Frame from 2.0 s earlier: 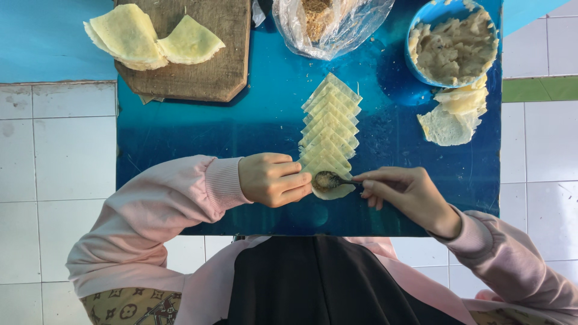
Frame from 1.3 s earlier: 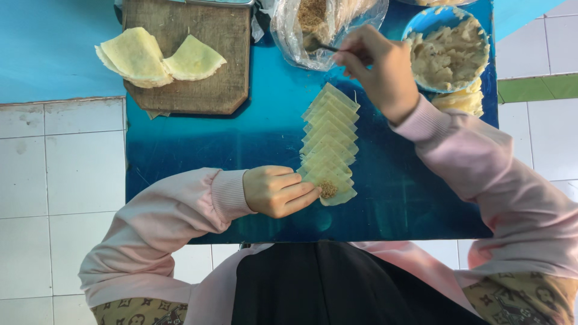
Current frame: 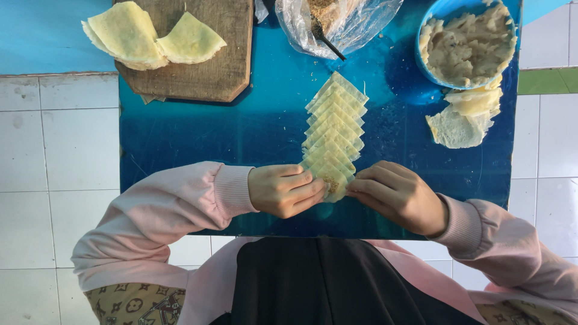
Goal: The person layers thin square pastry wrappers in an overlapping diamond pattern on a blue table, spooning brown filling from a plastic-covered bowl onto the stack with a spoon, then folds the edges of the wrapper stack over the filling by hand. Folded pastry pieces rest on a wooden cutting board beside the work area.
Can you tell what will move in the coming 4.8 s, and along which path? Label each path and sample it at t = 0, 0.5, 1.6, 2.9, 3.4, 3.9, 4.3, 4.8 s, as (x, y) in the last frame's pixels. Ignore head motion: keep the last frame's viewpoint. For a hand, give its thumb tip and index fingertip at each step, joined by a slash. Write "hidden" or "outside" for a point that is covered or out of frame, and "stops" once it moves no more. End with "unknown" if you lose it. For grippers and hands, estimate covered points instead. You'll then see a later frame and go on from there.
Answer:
right hand: (353, 198)/(351, 186) (343, 201)/(341, 185) (348, 209)/(338, 200) (349, 197)/(341, 184) (355, 207)/(340, 185) (343, 202)/(339, 186) (343, 195)/(338, 184) (338, 190)/(351, 179)

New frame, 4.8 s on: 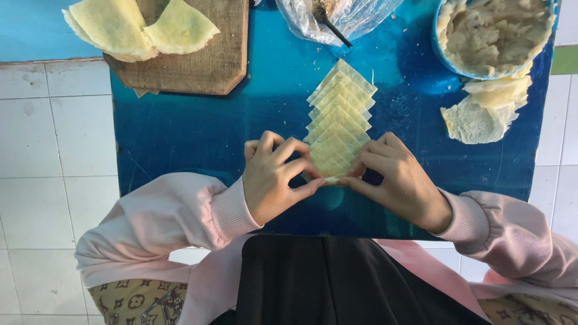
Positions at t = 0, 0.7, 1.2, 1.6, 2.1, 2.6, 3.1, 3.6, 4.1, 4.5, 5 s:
thin pale yellow pastry wrapper: (331, 179) (330, 178) (332, 176) (333, 175) (331, 169) (332, 169) (329, 165) (332, 164) (329, 155) (327, 149) (445, 45)
left hand: (323, 183)/(311, 178) (321, 184)/(312, 179) (323, 184)/(307, 175) (321, 177)/(321, 173) (324, 173)/(322, 169) (324, 173)/(320, 167) (325, 169)/(321, 161) (327, 167)/(321, 159) (323, 171)/(323, 152) (315, 175)/(319, 169) (306, 180)/(316, 168)
right hand: (342, 186)/(356, 175) (347, 189)/(340, 176) (346, 181)/(348, 171) (345, 179)/(350, 166) (343, 185)/(337, 168) (346, 178)/(336, 164) (343, 174)/(336, 157) (341, 175)/(338, 152) (337, 167)/(334, 150) (333, 158)/(336, 142) (468, 73)/(482, 40)

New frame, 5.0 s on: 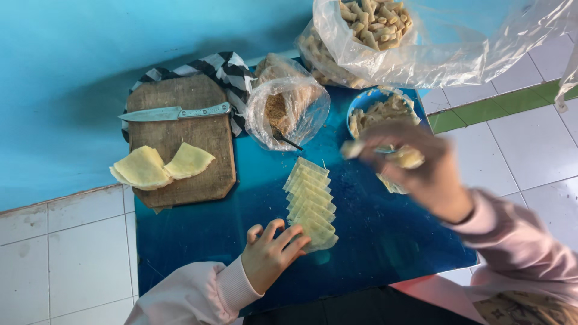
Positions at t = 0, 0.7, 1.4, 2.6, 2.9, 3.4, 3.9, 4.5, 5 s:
small dark metal spoon: (284, 140) (284, 140) (282, 122) (287, 110) (287, 103) (306, 124) (336, 222) (327, 233) (329, 237)
left hand: (300, 253)/(305, 241) (299, 242)/(300, 240) (300, 248)/(310, 240) (299, 242)/(307, 242) (298, 240)/(307, 241) (307, 249)/(303, 244) (309, 243)/(300, 242) stops
right hand: (371, 160)/(369, 145) (325, 130)/(330, 117) (290, 128)/(288, 120) (290, 109)/(287, 108) (294, 100)/(288, 97) (324, 118)/(313, 118) (353, 215)/(344, 214) (347, 235)/(339, 230) (346, 242)/(339, 237)

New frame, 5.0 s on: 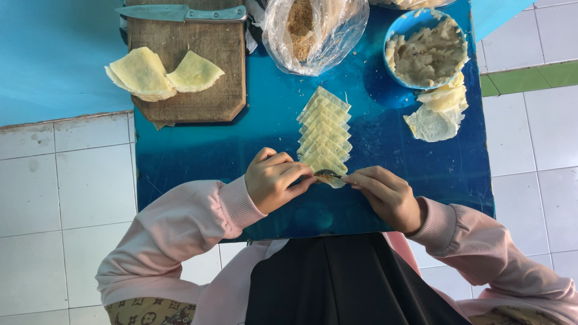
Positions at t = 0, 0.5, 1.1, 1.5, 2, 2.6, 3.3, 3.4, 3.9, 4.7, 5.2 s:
small dark metal spoon: (338, 176) (342, 164) (337, 168) (337, 172) (327, 49) (303, 38) stops
left hand: (313, 180)/(306, 175) (313, 181)/(305, 177) (305, 185)/(311, 177) (298, 182)/(309, 177) (306, 181)/(310, 177) (313, 183)/(319, 177) (317, 183)/(318, 174) (318, 186)/(321, 176) (319, 192)/(320, 177) (315, 189)/(322, 175) (313, 191)/(321, 176)
right hand: (355, 184)/(348, 177) (365, 164)/(353, 159) (362, 160)/(350, 157) (364, 164)/(351, 163) (337, 56)/(335, 45) (360, 188)/(354, 175) (347, 184)/(343, 173) (343, 182)/(338, 171) (339, 186)/(334, 171) (345, 186)/(330, 178) (348, 191)/(330, 182)

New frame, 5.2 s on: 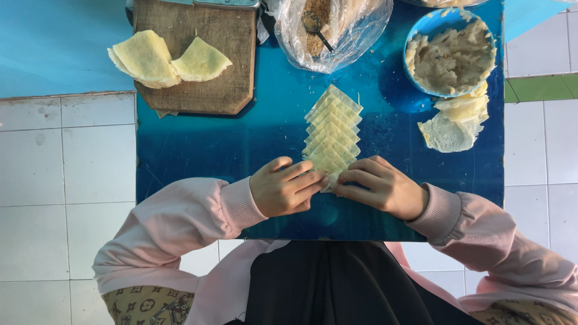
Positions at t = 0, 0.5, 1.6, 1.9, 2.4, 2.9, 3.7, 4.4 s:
thin pale yellow pastry wrapper: (330, 178) (330, 177) (328, 174) (328, 175) (327, 174) (325, 173) (325, 169) (322, 167)
left hand: (315, 193)/(324, 178) (325, 184)/(316, 181) (321, 182)/(319, 176) (318, 183)/(317, 177) (318, 182)/(309, 175) (317, 177)/(310, 174) (318, 174)/(306, 166) (320, 174)/(313, 167)
right hand: (350, 196)/(333, 186) (339, 184)/(340, 175) (350, 186)/(334, 175) (335, 192)/(333, 177) (339, 180)/(339, 171) (344, 182)/(334, 173) (337, 170)/(346, 162) (336, 178)/(327, 163)

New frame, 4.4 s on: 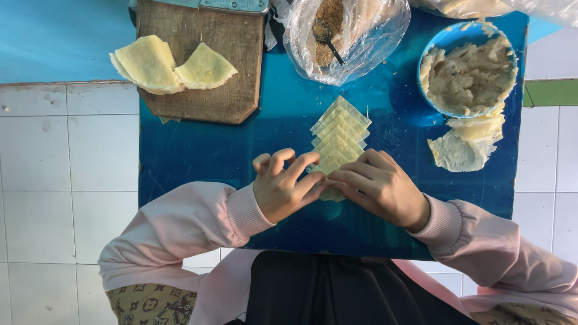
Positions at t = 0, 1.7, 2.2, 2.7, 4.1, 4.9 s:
small dark metal spoon: (329, 42) (329, 42) (329, 42) (329, 42) (339, 29) (366, 70)
thin pale yellow pastry wrapper: (326, 179) (323, 168) (345, 140) hidden hidden hidden
left hand: (324, 185)/(316, 178) (315, 188)/(310, 162) (309, 192)/(304, 171) (312, 189)/(305, 177) (308, 186)/(314, 182) (309, 186)/(314, 179)
right hand: (339, 190)/(331, 176) (337, 176)/(330, 161) (356, 149)/(357, 136) outside (349, 38)/(344, 26) (400, 75)/(395, 64)

